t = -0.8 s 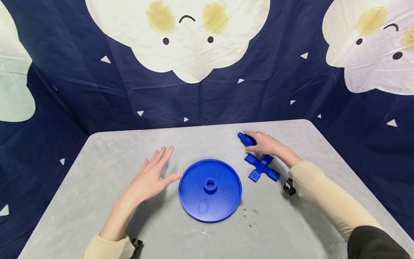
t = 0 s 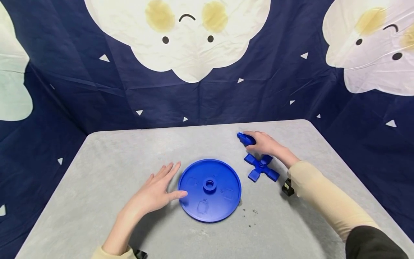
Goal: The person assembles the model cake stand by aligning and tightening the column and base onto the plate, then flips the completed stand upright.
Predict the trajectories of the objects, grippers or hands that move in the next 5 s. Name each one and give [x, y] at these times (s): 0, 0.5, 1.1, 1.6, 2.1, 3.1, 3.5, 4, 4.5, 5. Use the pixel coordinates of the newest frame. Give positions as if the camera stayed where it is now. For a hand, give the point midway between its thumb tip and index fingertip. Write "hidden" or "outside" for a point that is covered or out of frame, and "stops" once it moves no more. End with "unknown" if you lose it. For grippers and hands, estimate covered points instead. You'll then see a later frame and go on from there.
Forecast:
blue cylindrical column: [246, 140] [249, 135] [255, 134] [257, 136] [257, 142] [251, 148] [247, 146] [237, 151] [229, 155] [228, 156]
left hand: [177, 177] [179, 183] [179, 188] stops
right hand: [240, 140] [243, 135] [248, 134] [251, 135] [252, 142] [246, 147] [242, 147] [233, 151] [226, 156] [224, 155]

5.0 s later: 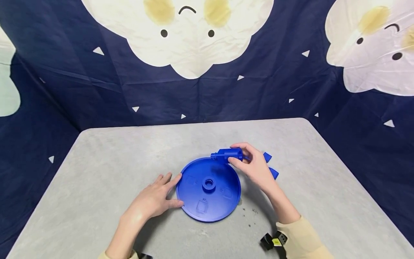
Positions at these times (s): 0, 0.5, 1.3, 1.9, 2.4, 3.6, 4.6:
blue cylindrical column: [228, 155] [224, 158] [217, 169] [213, 174] [209, 178] stops
right hand: [225, 154] [220, 156] [211, 165] [203, 168] [200, 172] stops

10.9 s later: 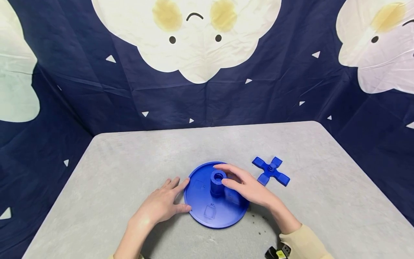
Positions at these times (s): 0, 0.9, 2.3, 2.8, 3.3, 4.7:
right hand: [212, 175] [210, 177] [217, 174] [240, 167] [263, 165] [276, 168]

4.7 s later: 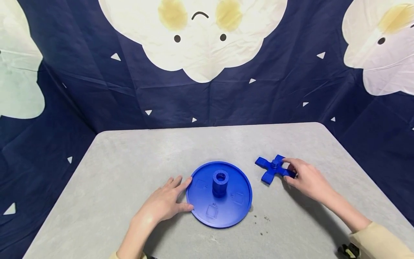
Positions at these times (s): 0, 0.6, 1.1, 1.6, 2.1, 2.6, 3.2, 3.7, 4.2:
blue cross-shaped base: [274, 168] [269, 157] [263, 151] [255, 151] [233, 165] [217, 165] [219, 169] [221, 175] [221, 173]
right hand: [279, 169] [270, 151] [263, 137] [250, 135] [215, 153] [197, 176] [192, 183] [206, 165] [223, 168]

